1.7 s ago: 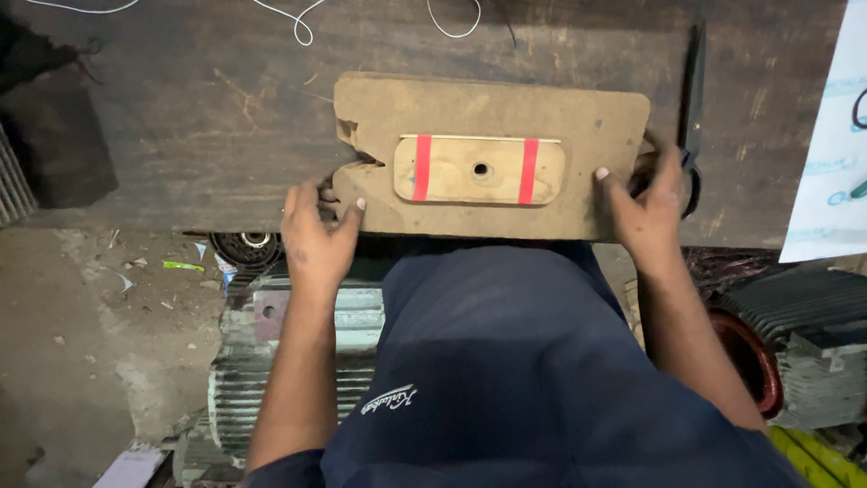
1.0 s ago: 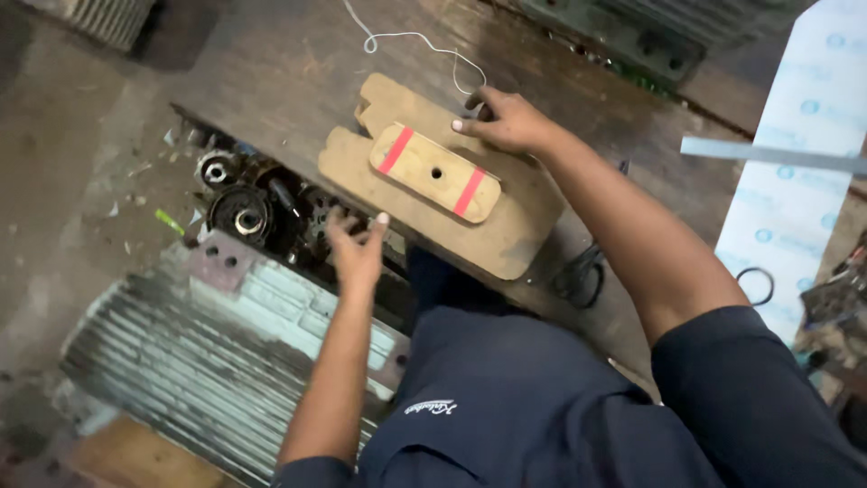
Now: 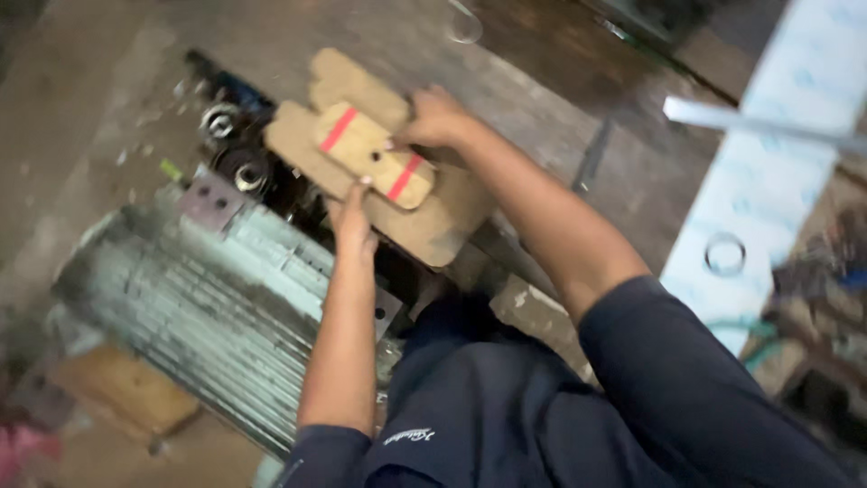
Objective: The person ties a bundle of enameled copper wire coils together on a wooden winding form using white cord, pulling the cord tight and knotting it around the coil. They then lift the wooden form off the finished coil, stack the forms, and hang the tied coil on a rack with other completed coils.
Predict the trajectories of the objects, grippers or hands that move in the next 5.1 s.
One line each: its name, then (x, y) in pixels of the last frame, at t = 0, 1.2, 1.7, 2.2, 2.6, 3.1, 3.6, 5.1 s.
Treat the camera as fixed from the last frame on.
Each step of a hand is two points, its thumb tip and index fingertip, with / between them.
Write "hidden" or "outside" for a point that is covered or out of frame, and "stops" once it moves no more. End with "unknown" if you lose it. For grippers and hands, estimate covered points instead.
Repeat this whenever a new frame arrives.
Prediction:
stack of wooden winding forms with red tape: (379, 160) outside outside outside outside outside outside outside
left hand: (368, 174)/(342, 161) outside outside outside outside outside outside outside
right hand: (380, 151)/(406, 99) outside outside outside outside outside outside outside

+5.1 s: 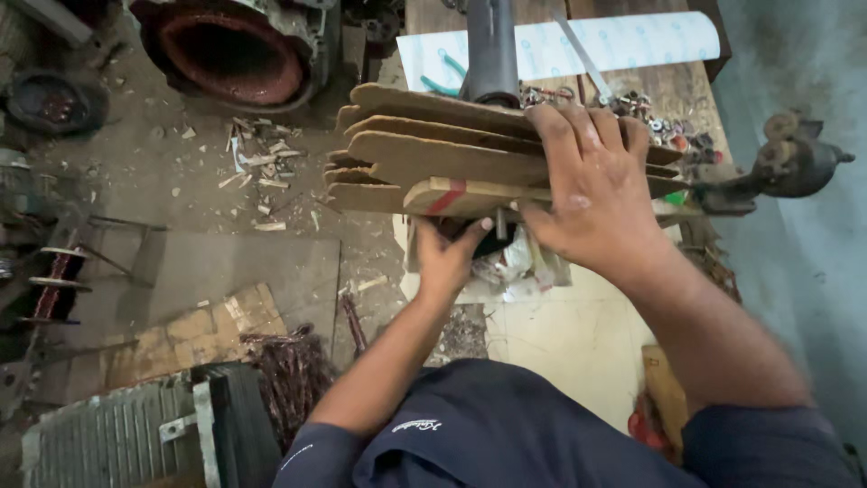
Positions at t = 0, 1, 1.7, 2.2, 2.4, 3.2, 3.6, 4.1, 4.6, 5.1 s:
stack of wooden winding forms with red tape: (488, 163) (504, 157) (503, 154) (501, 153) (503, 153) (464, 138) (352, 210) (306, 302) (314, 251) (398, 180)
left hand: (485, 226)/(454, 196) (459, 212)/(414, 132) (458, 210)/(418, 136) (456, 209)/(417, 146) (456, 209)/(415, 143) (454, 223)/(454, 190) (387, 261)/(367, 238) (368, 283)/(356, 253) (377, 277)/(372, 250) (414, 232)/(430, 214)
right hand: (523, 206)/(536, 110) (509, 218)/(571, 154) (511, 217)/(573, 156) (511, 214)/(571, 152) (511, 214)/(571, 153) (553, 198)/(549, 169) (473, 248)/(476, 235) (424, 219)/(413, 191) (386, 218)/(385, 198) (414, 250)/(399, 243)

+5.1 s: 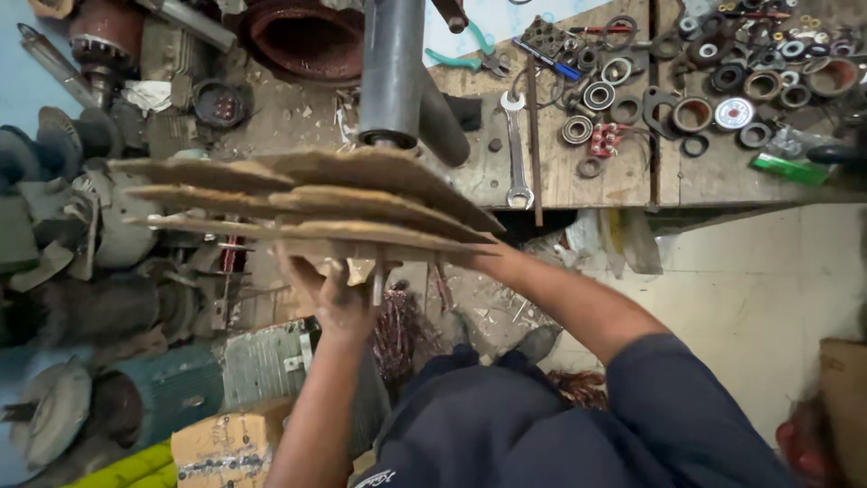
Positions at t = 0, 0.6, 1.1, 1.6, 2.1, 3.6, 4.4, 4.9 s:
stack of wooden winding forms with red tape: (332, 214) (419, 159) (451, 163) (469, 175) (482, 176) (467, 181) stops
small steel hex nut: hidden (401, 319) (418, 289) (410, 284) hidden (428, 312) (379, 297) (386, 302)
left hand: (379, 252)/(339, 261) (414, 242)/(386, 225) (431, 251)/(403, 234) (430, 248)/(411, 238) (435, 250)/(424, 250) (437, 255)/(410, 237) stops
right hand: (439, 242)/(424, 234) (448, 313)/(437, 307) (451, 288)/(458, 281) (444, 276)/(444, 274) (505, 278)/(518, 268) (466, 317)/(462, 314) (423, 296)/(409, 293) (425, 289)/(423, 293)

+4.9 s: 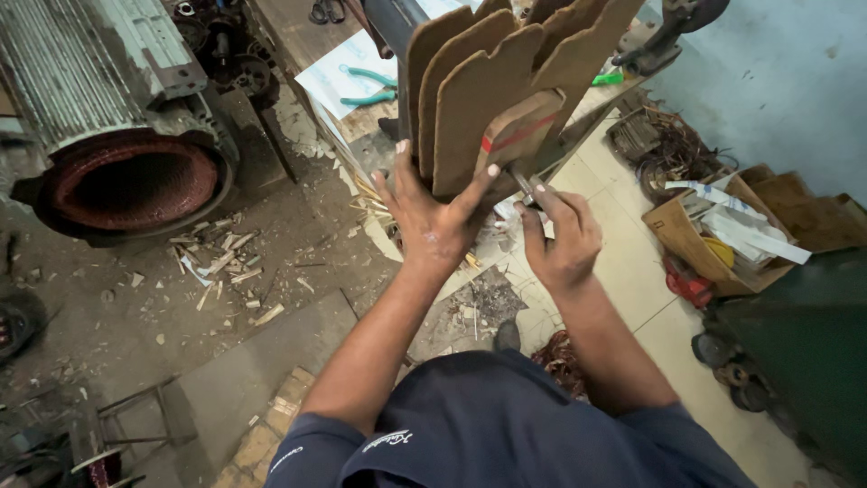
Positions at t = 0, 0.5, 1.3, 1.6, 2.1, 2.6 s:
small steel hex nut: (531, 198) (533, 195) (528, 194) (523, 187) (518, 180) (511, 169)
right hand: (524, 202)/(538, 190) (524, 200)/(539, 185) (530, 220)/(545, 187) (524, 228)/(541, 193) (534, 217)/(557, 173) (518, 203)/(536, 171)

